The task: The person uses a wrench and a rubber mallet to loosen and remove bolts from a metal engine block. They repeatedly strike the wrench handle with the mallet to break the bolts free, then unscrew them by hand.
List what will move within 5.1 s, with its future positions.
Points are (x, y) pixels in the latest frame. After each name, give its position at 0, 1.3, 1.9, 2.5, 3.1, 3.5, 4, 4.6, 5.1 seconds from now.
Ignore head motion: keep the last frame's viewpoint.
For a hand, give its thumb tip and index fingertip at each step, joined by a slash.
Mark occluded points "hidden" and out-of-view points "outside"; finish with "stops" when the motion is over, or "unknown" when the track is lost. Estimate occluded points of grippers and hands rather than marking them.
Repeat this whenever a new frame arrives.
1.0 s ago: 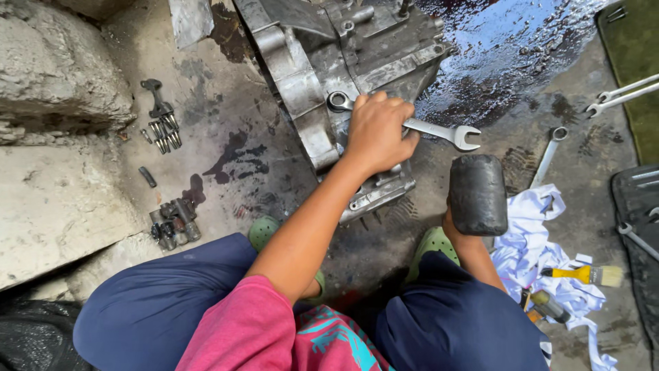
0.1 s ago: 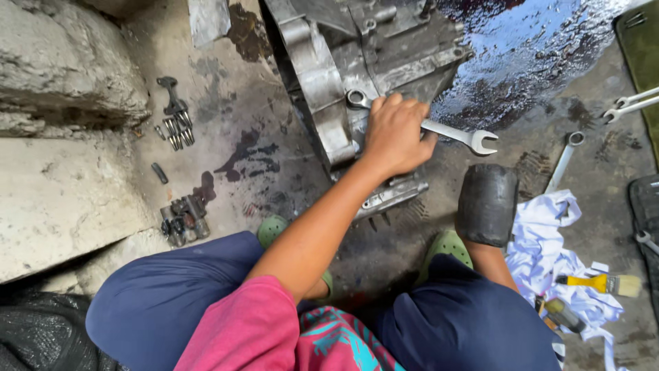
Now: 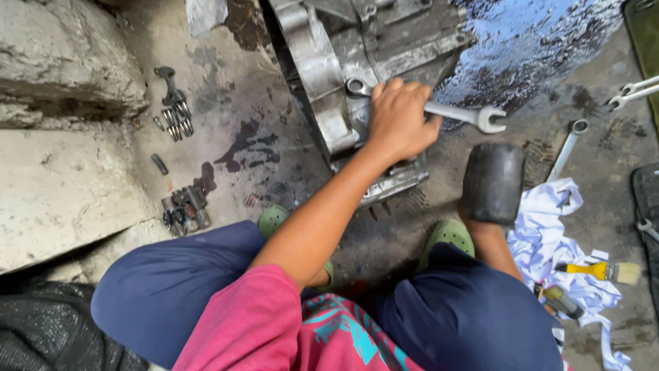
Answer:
black rubber mallet: (492, 184) (507, 135) (498, 156) (513, 139) (498, 188) (471, 190) (463, 200) (463, 220) (498, 209)
left hand: (437, 117)/(426, 100) (393, 84)/(406, 28) (420, 126)/(428, 110) (421, 127)/(431, 111) (427, 123)/(434, 121) (434, 104)/(445, 119) (433, 104)/(441, 122) (431, 100)/(439, 119) (428, 100)/(431, 117)
right hand: (469, 176)/(469, 158) (466, 135)/(468, 141) (460, 158)/(467, 153) (476, 146)/(488, 142) (463, 170)/(475, 158) (460, 176)/(468, 159) (483, 188)/(469, 182) (473, 180)/(462, 163) (481, 173)/(480, 154)

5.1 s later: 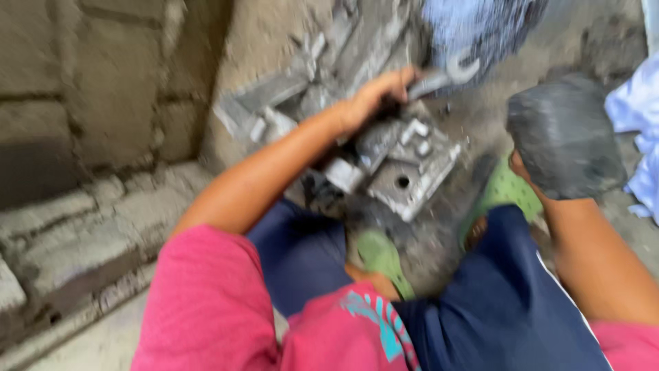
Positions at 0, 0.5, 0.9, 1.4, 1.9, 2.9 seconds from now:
black rubber mallet: (564, 137) (547, 111) (510, 129) (550, 157) (542, 120) (545, 77)
left hand: (408, 91)/(424, 100) (404, 91)/(432, 91) (395, 84)/(420, 85) (392, 79)/(423, 83) (388, 76)/(422, 78) (425, 90)/(424, 92)
right hand: (515, 114)/(504, 94) (489, 112)/(490, 89) (472, 107)/(471, 84) (478, 104)/(475, 90) (481, 92)/(480, 87) (492, 94)/(487, 86)

